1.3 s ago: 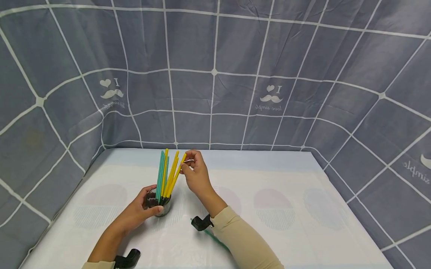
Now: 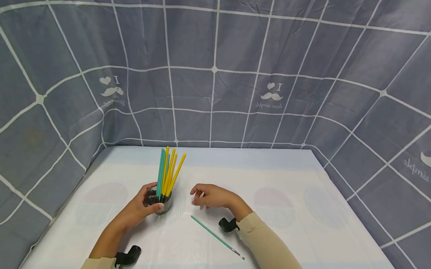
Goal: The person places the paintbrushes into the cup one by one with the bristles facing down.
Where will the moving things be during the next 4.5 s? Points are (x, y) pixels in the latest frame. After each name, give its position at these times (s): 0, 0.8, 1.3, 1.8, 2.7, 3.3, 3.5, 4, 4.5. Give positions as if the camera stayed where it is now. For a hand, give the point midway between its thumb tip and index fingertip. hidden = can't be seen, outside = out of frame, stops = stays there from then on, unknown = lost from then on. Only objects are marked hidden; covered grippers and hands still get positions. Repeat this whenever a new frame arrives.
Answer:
thin teal paintbrush: (218, 237) (218, 237) (218, 237) (218, 237) (218, 235) (219, 234) (221, 233) (220, 229) (203, 203)
right hand: (189, 200) (193, 212) (193, 215) (191, 219) (193, 221) (195, 218) (197, 217) (199, 210) (199, 174)

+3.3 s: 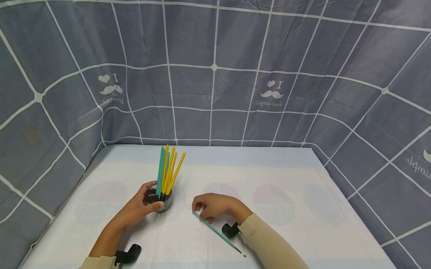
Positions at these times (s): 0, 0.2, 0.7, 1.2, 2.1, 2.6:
thin teal paintbrush: (219, 233) (221, 232) (220, 228) (203, 201) (176, 177) (173, 182)
right hand: (195, 217) (197, 215) (199, 209) (199, 173) (182, 155) (176, 161)

